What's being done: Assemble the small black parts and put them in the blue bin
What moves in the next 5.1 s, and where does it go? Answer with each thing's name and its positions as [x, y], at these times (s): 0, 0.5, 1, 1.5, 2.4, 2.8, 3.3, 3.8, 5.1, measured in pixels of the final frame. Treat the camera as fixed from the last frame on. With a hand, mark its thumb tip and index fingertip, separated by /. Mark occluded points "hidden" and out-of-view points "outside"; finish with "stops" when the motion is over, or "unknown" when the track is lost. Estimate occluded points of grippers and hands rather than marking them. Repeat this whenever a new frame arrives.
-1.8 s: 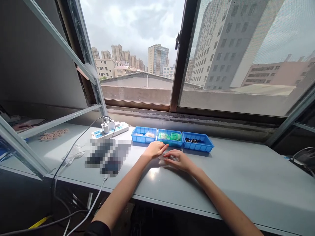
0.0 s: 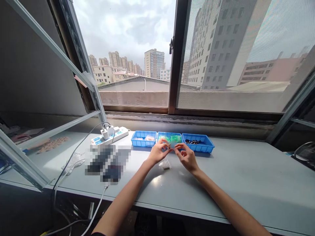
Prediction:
small clear parts bag: [171, 148] [138, 134] hidden hidden hidden hidden hidden hidden hidden
small clear parts bag: [165, 165] [165, 165] [165, 165] [165, 165] [172, 149] [170, 151] [147, 134] [133, 135] hidden
left hand: [172, 150]/[169, 151] [137, 134]/[139, 135] [136, 137]/[135, 138] [145, 137]/[147, 137] [173, 156]/[169, 149] [167, 150]/[168, 151] [145, 133]/[146, 134] [135, 134]/[135, 134] [144, 136]/[147, 134]
right hand: [175, 149]/[175, 149] [172, 155]/[169, 154] [172, 156]/[169, 156] [172, 156]/[168, 156] [176, 148]/[176, 150] [174, 150]/[171, 153] [174, 152]/[169, 150] [174, 156]/[169, 156] [172, 162]/[170, 161]

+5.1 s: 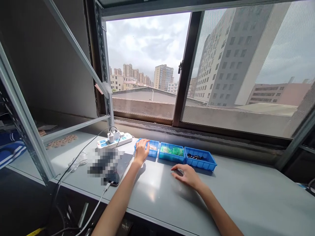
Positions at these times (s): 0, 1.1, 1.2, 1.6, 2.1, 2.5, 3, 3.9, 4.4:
blue plastic bin: [200, 159] [200, 159] [200, 159] [200, 159] [200, 159] [200, 159] [199, 157] [205, 170] [212, 191]
pile of small black parts: [196, 157] [196, 157] [196, 157] [196, 157] [196, 157] [196, 157] [192, 155] [201, 166] [208, 191]
left hand: [148, 144]/[151, 142] [166, 166]/[160, 170] [165, 165]/[160, 169] [164, 164]/[159, 168] [164, 165]/[159, 169] [166, 166]/[162, 170] [169, 169]/[165, 174] [174, 170]/[171, 173] [208, 189]/[209, 177]
right hand: [173, 173]/[171, 172] [180, 167]/[176, 167] [180, 168]/[176, 167] [179, 169]/[175, 168] [179, 169]/[174, 168] [178, 170]/[174, 168] [188, 158]/[185, 155] [202, 169]/[201, 177] [217, 196]/[225, 193]

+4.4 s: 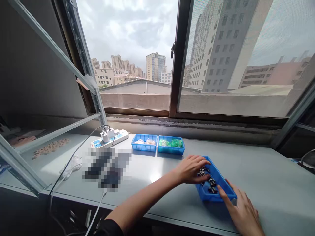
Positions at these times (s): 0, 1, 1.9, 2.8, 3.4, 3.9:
blue plastic bin: [214, 180] [204, 167] [195, 164] [202, 161] [201, 145] [204, 145]
pile of small black parts: [209, 181] [201, 168] hidden [197, 174] stops
left hand: [210, 179]/[210, 167] [204, 175]/[206, 161] [203, 178]/[201, 165] [201, 174]/[198, 167] [184, 155]/[185, 149] [179, 153]/[181, 150]
right hand: [219, 185]/[225, 180] [204, 182]/[232, 171] [194, 183]/[209, 172] [205, 179]/[210, 165] [213, 143]/[212, 145] [210, 147]/[207, 143]

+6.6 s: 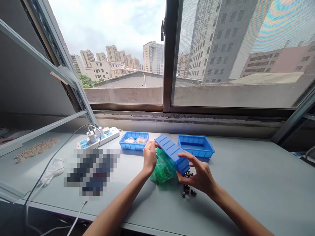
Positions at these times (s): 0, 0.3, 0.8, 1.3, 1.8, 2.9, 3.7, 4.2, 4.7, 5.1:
blue plastic bin: [172, 153] [175, 152] [178, 150] [178, 149] [183, 148] [166, 142] [162, 147] stops
bunch of green parts bags: [163, 169] [161, 186] stops
bunch of clear parts bags: [135, 140] [135, 140] [135, 140] [135, 140] [135, 140] [135, 140] [135, 140] [135, 140] [136, 144] [137, 148]
left hand: [154, 142]/[159, 149] [153, 143]/[160, 149] [159, 148]/[161, 157] [167, 149]/[160, 148] [175, 162]/[170, 157] [160, 151]/[172, 149] [159, 151]/[164, 154] [169, 159]/[169, 154] [140, 144]/[142, 137] [140, 148]/[142, 145]
right hand: [180, 171]/[177, 156] [184, 168]/[182, 154] [186, 165]/[187, 150] [187, 164]/[189, 149] [189, 159]/[193, 145] [194, 146]/[192, 140] [200, 146]/[199, 146] [200, 146]/[199, 148] [200, 146]/[199, 145] [206, 143]/[202, 141]

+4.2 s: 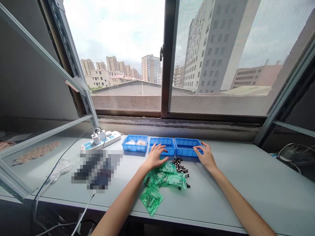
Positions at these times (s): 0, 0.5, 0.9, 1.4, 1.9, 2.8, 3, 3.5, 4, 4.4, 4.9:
blue plastic bin: [135, 144] [135, 144] [135, 144] [146, 147] [144, 160] [140, 161] [139, 162] [150, 148] [141, 138] [135, 131] [136, 144]
bunch of clear parts bags: [136, 142] [138, 144] [141, 146] [145, 149] [142, 163] [134, 182] [132, 187] [138, 173] stops
left hand: [167, 158]/[168, 154] [142, 145]/[143, 139] [142, 149]/[144, 146] [150, 157]/[152, 154] [160, 229]/[160, 201] [131, 164]/[131, 156] [133, 166]/[134, 160] [139, 170]/[135, 156] [142, 151]/[152, 148] [133, 142]/[145, 135] [141, 148]/[145, 146]
right hand: [194, 147]/[193, 150] [194, 146]/[193, 146] [198, 143]/[195, 141] [158, 154]/[156, 151] [152, 160]/[153, 160] [143, 179]/[141, 155] [142, 182]/[139, 157] [152, 159]/[157, 141] [166, 150]/[165, 137] [192, 145]/[192, 141] [195, 146]/[194, 147]

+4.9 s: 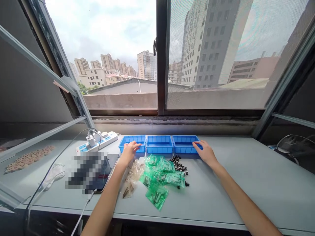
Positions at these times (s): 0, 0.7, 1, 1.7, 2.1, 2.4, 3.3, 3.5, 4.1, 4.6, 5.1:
left hand: [138, 148]/[142, 146] [142, 150]/[141, 147] [142, 149]/[141, 148] [154, 141]/[156, 140] [173, 161]/[167, 158] [166, 155]/[168, 158] [170, 161]/[167, 160] [171, 159]/[166, 158] [168, 154]/[170, 157] [168, 156]/[170, 159] [171, 161]/[169, 159]
right hand: [193, 143]/[192, 144] [193, 143]/[192, 145] [192, 142]/[190, 143] [183, 154]/[181, 155] [186, 156]/[180, 157] [182, 159]/[178, 159] [179, 156]/[177, 156] [179, 156]/[176, 155] [182, 160]/[179, 158] [179, 153]/[176, 154] [172, 155]/[172, 158]

